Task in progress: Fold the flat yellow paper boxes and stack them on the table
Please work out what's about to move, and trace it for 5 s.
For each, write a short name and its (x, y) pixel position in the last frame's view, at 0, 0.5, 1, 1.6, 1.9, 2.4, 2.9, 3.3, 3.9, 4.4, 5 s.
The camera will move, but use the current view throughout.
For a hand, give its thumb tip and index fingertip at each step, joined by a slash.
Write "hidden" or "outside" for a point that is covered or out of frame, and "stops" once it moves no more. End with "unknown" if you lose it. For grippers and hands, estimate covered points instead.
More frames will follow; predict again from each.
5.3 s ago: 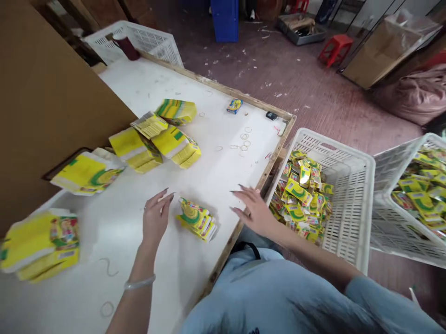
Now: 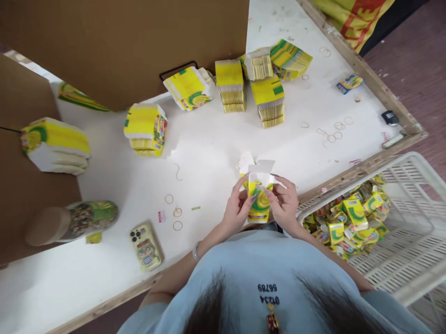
yellow paper box: (259, 199) (259, 218) (261, 218) (260, 220) (358, 213) (352, 219) stops
yellow paper box: hidden (253, 177) (253, 177) (253, 177) (253, 177) (263, 169) (272, 177) (270, 178) (259, 209) (265, 222) (267, 221)
left hand: (253, 197)/(246, 175) (253, 210)/(252, 190) (254, 205)/(253, 194) (255, 199)/(262, 187) (252, 164)/(246, 153) (250, 153)/(247, 161) (270, 204)/(265, 162) (267, 200)/(271, 177) (255, 206)/(247, 184) (253, 208)/(265, 198) (255, 205)/(269, 196)

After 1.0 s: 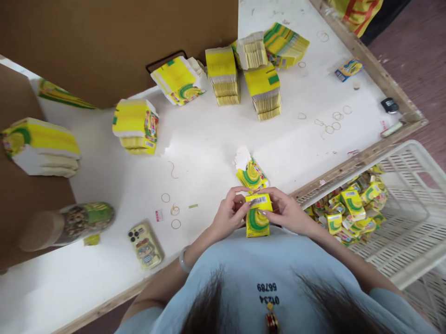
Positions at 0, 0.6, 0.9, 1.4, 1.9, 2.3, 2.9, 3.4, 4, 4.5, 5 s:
yellow paper box: (258, 215) (257, 217) (355, 206) (349, 212) (349, 212) (349, 212) (349, 212) (349, 212) (349, 212) hidden hidden
yellow paper box: (249, 173) (249, 173) (249, 173) (259, 165) (267, 174) (265, 175) (255, 206) (262, 219) (263, 218) (342, 206) (354, 206)
left hand: (251, 202)/(250, 191) (252, 196)/(259, 183) (248, 159)/(242, 148) (246, 149)/(242, 157) (267, 201)/(260, 158) (264, 197)/(267, 173) (252, 203)/(244, 180) (249, 205)/(262, 194) (252, 202)/(265, 193) (246, 154)/(240, 161) (249, 182)/(248, 152)
right hand: (260, 213)/(253, 196) (267, 210)/(260, 198) (360, 190)/(375, 177) (257, 165)/(262, 150) (270, 170)/(271, 157) (266, 173)/(260, 158) (262, 195)/(262, 185) (265, 222)/(262, 204) (266, 209)/(257, 203) (343, 181)/(356, 167) (258, 171)/(255, 162)

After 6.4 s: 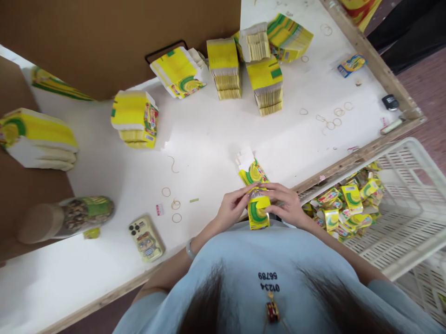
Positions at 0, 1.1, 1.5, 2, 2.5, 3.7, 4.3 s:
yellow paper box: (252, 171) (252, 171) (252, 171) (263, 168) (264, 174) (265, 210) (264, 208)
left hand: (250, 195)/(260, 188) (251, 184)/(257, 174) (249, 146)/(245, 153) (242, 162)/(248, 147) (266, 187)/(266, 165) (251, 196)/(264, 187) (257, 197)/(261, 185)
right hand: (260, 212)/(258, 194) (275, 193)/(268, 188) (341, 179)/(359, 167) (258, 164)/(257, 153) (275, 166)/(279, 147) (267, 210)/(264, 197) (269, 204)/(262, 188)

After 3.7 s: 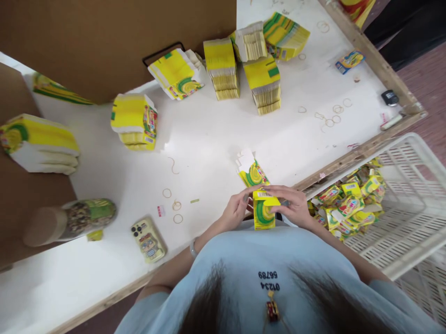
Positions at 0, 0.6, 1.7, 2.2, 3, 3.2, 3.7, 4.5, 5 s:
yellow paper box: (254, 173) (254, 173) (254, 164) (272, 170) (260, 191) (260, 199) (264, 208) (267, 206) hidden
left hand: (250, 195)/(263, 186) (256, 196)/(261, 184) (242, 154)/(240, 168) (272, 196)/(261, 158) (253, 186)/(247, 167) (252, 197)/(249, 178) (253, 193)/(264, 185) (254, 180)/(260, 171) (250, 150)/(250, 152)
right hand: (267, 209)/(263, 196) (268, 203)/(261, 187) (249, 167)/(253, 153) (274, 169)/(263, 157) (266, 177)/(272, 166) (266, 190)/(265, 182) (268, 207)/(262, 194) (277, 190)/(271, 187) (306, 169)/(319, 147)

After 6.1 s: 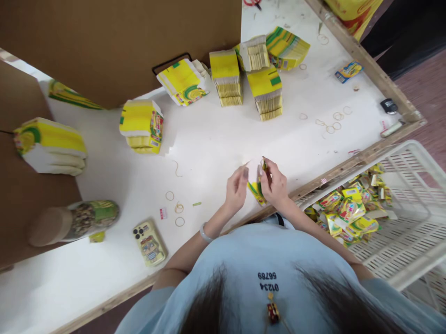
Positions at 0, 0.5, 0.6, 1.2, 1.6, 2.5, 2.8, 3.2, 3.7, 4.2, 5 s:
yellow paper box: (261, 177) (262, 182) (263, 184) (262, 210) (264, 213) (351, 195) hidden hidden hidden hidden hidden
yellow paper box: hidden hidden hidden hidden (257, 179) (259, 184) (267, 177) (268, 176) (262, 187) (265, 213) (262, 215)
left hand: (248, 174)/(254, 170) (261, 188)/(263, 171) (258, 185)/(262, 173) (257, 205)/(258, 196) (254, 198)/(263, 192) (253, 163)/(247, 157) (255, 157)/(248, 161) (269, 200)/(263, 162) (257, 182)/(260, 179) (256, 203)/(259, 194) (254, 201)/(258, 186)
right hand: (261, 173)/(260, 159) (272, 171)/(265, 168) (270, 170)/(267, 170) (266, 193)/(263, 195) (267, 219)/(261, 199) (356, 180)/(357, 175) (283, 178)/(293, 157) (269, 174)/(266, 162) (268, 172)/(269, 176) (270, 193)/(264, 194) (267, 208)/(257, 195)

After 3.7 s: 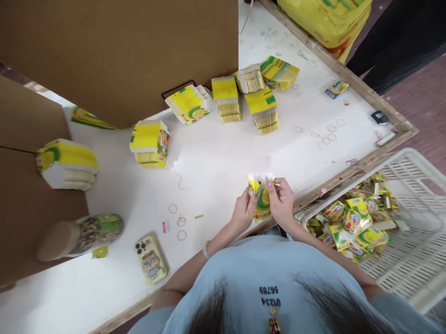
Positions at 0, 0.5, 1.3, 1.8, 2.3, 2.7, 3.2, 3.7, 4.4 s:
yellow paper box: (262, 198) (266, 224) (264, 226) hidden hidden hidden hidden hidden hidden
stack of flat yellow boxes: (150, 144) (150, 144) (150, 144) (140, 155) (169, 161) (210, 218) (218, 218) (220, 205) (214, 196)
left hand: (257, 193)/(261, 190) (257, 213)/(260, 205) (255, 212)/(259, 197) (173, 145)/(141, 139) (170, 148)/(153, 138) (189, 185)/(222, 178) (211, 194)/(234, 186) (202, 193)/(206, 176) (219, 188)/(203, 175)
right hand: (267, 183)/(269, 187) (270, 204)/(265, 205) (268, 218)/(259, 206) unknown

